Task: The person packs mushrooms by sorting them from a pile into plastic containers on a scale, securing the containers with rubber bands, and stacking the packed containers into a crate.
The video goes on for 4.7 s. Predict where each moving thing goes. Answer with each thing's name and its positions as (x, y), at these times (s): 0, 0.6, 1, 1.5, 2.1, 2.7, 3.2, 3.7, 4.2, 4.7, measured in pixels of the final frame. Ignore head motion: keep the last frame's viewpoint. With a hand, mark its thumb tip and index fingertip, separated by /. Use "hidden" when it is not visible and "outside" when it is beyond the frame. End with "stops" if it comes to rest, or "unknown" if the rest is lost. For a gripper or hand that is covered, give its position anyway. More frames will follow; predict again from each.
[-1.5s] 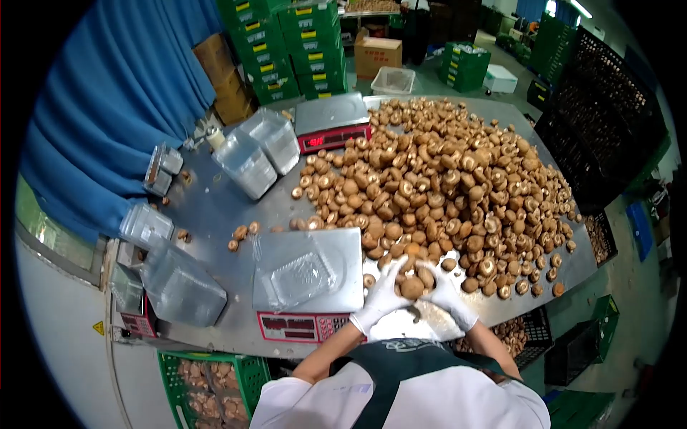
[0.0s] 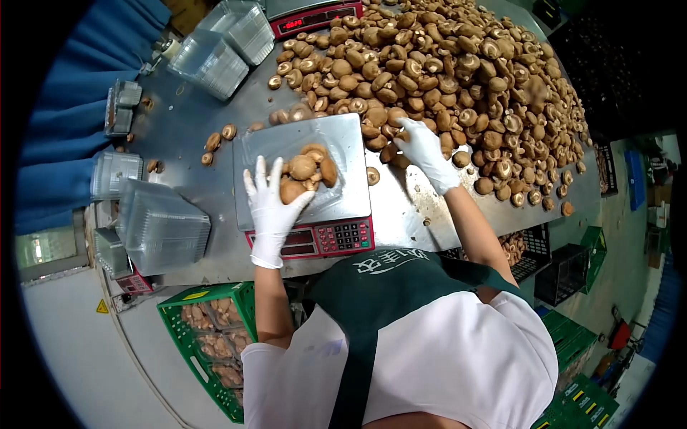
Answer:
handful of brown mushrooms: (306, 174) (318, 189) stops
large brown mushroom: hidden hidden (400, 110) (363, 131) (318, 176) (302, 180) (275, 180) (318, 175) stops
small brown mushroom: hidden hidden hidden hidden (329, 160) (329, 160) (324, 168) (498, 214) hidden hidden
left hand: (311, 196)/(279, 160) (267, 212)/(248, 199) (281, 198)/(261, 183) (275, 203)/(255, 189) (252, 206)/(234, 194) (310, 189)/(294, 165) (281, 186)/(260, 168) (299, 180)/(287, 159) (273, 180)/(264, 166) (231, 237)/(219, 229)
right hand: (398, 140)/(397, 120) (437, 117)/(425, 104) (392, 126)/(393, 104) (360, 153)/(355, 115) (378, 170)/(375, 149) (334, 172)/(316, 149) (334, 172)/(327, 155) (499, 217)/(502, 206) (476, 164)/(478, 149) (440, 127)/(440, 108)

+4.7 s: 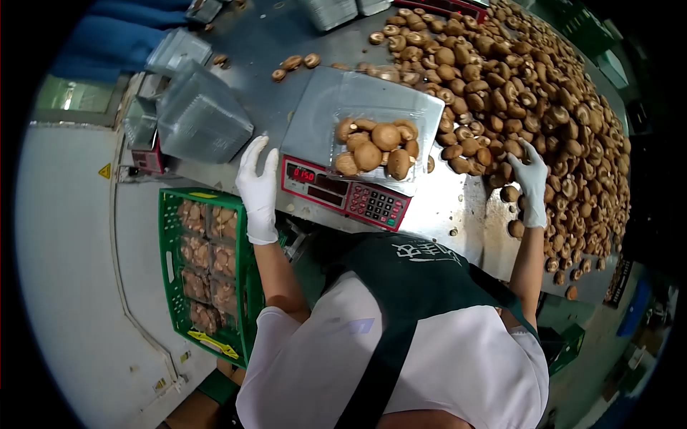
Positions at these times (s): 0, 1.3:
brown mushroom with pale stem: (515, 149) (407, 114)
left hand: (274, 151)/(266, 138) (303, 132)/(297, 119)
right hand: (509, 155)/(517, 139) (422, 100)/(399, 108)

